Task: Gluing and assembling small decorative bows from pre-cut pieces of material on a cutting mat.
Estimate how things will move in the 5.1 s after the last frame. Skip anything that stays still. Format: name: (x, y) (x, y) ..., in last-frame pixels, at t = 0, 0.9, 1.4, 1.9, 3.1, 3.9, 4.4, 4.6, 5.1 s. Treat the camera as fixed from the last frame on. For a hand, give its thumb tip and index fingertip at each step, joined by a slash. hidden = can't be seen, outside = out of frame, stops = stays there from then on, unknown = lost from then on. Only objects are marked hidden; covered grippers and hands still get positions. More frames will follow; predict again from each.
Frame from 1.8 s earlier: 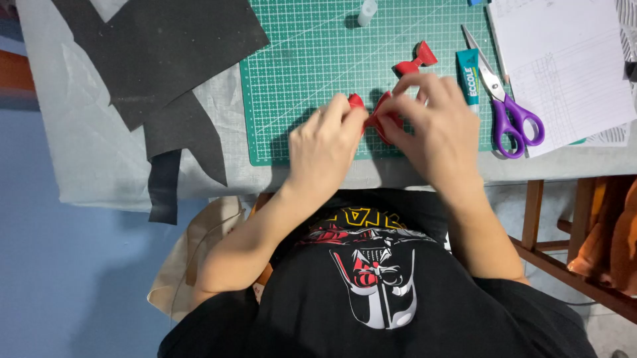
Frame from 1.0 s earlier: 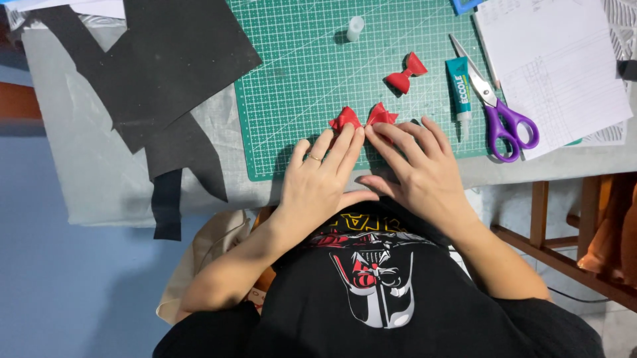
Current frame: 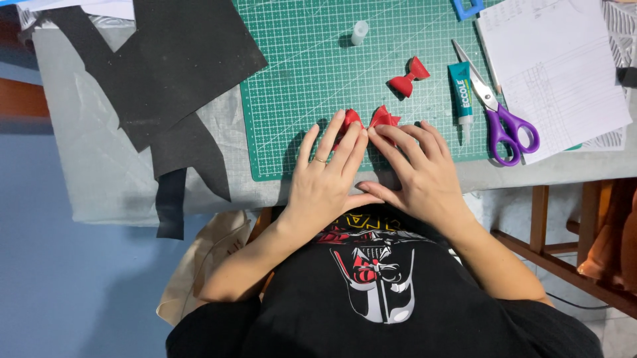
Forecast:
right hand: (360, 181)/(369, 129) (359, 181)/(368, 131) (360, 180)/(369, 130) (360, 181)/(367, 130) (360, 180)/(367, 132) (359, 179)/(368, 130) (366, 173)/(371, 130) (364, 172)/(369, 130) (431, 119)/(450, 87)

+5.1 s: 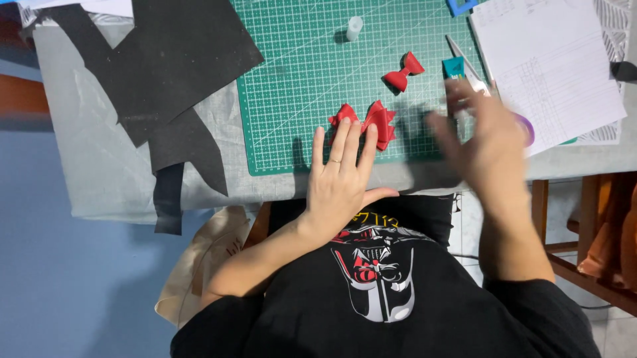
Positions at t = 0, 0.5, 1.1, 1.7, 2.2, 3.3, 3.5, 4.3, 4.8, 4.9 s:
teal glue tube: (455, 80) (469, 81) (406, 99) (387, 111) (385, 114) (388, 117) (388, 117) (422, 112) (444, 89) (444, 89)
left hand: (400, 191)/(372, 126) (399, 192)/(375, 125) (399, 189)/(373, 127) (399, 189)/(373, 133) (397, 189)/(372, 133) (397, 190)/(372, 132) (397, 190)/(373, 133) (399, 190)/(376, 130) (392, 194)/(383, 139) (396, 198)/(377, 145)
right hand: (431, 114)/(452, 82) (470, 91)/(477, 71) (433, 96)/(433, 82) (422, 106)/(423, 101) (416, 109)/(421, 107) (421, 111)/(428, 110) (422, 113)/(429, 111) (472, 97)/(468, 97) (443, 85)/(456, 61) (438, 85)/(439, 59)

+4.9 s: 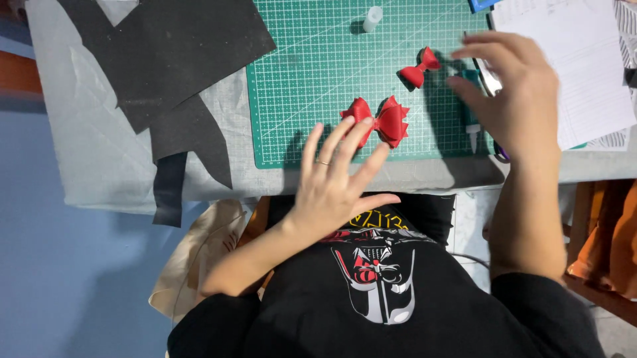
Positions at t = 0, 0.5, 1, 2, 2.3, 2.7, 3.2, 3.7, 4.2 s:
small red bow: (420, 68) (439, 69) (384, 111) (375, 119) (372, 120) (372, 121) (373, 122) (371, 122) (376, 119)
left hand: (403, 197)/(388, 143) (366, 129)/(351, 94) (374, 117)/(373, 113) (364, 117)/(355, 130) (363, 120)/(352, 130) (363, 121)/(351, 131) (362, 120)/(350, 128) (367, 133)/(369, 122) (383, 166)/(373, 120)
right hand: (452, 83)/(457, 57) (433, 79)/(423, 64) (399, 124)/(409, 92) (387, 123)/(394, 105) (384, 120)/(390, 101) (384, 123)/(390, 104) (386, 121)/(394, 105) (384, 122)/(381, 119) (388, 135)/(378, 122)

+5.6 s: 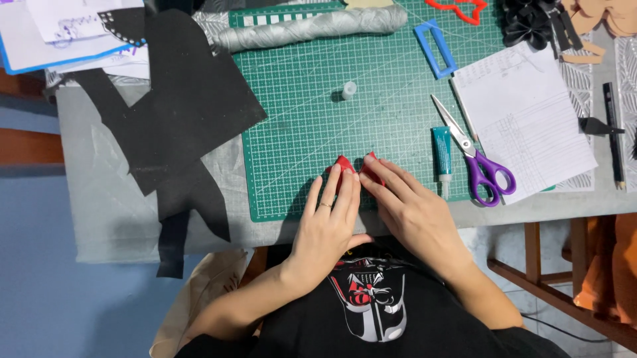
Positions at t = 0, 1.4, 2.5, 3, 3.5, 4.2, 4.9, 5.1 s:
right hand: (380, 189)/(359, 177) (372, 191)/(364, 178) (369, 206)/(361, 179) stops

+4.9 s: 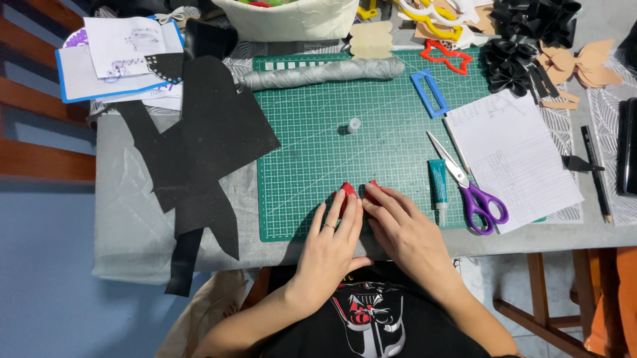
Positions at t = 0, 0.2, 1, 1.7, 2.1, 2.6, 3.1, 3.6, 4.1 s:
left hand: (370, 261)/(358, 201) (370, 261)/(359, 202) (371, 263)/(359, 202) (370, 261)/(360, 201) (367, 263)/(362, 202) (372, 252)/(359, 195) (367, 249)/(357, 194) (372, 251)/(357, 197) (367, 247)/(352, 185)
right hand: (373, 225)/(365, 199) (373, 225)/(365, 199) (371, 225)/(366, 203) (375, 224)/(367, 199) (375, 212)/(365, 203) (353, 335)/(324, 314) outside (373, 207)/(367, 194) (384, 213)/(378, 186)

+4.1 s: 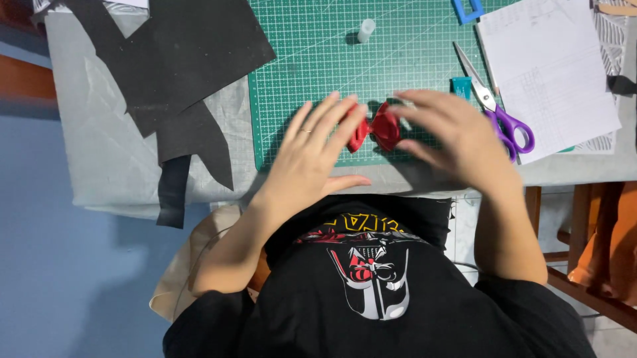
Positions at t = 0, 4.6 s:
large red bow with notched tails: (370, 127) outside
small red bow: (370, 126) outside
left hand: (373, 181)/(363, 108) (308, 168)/(304, 148)

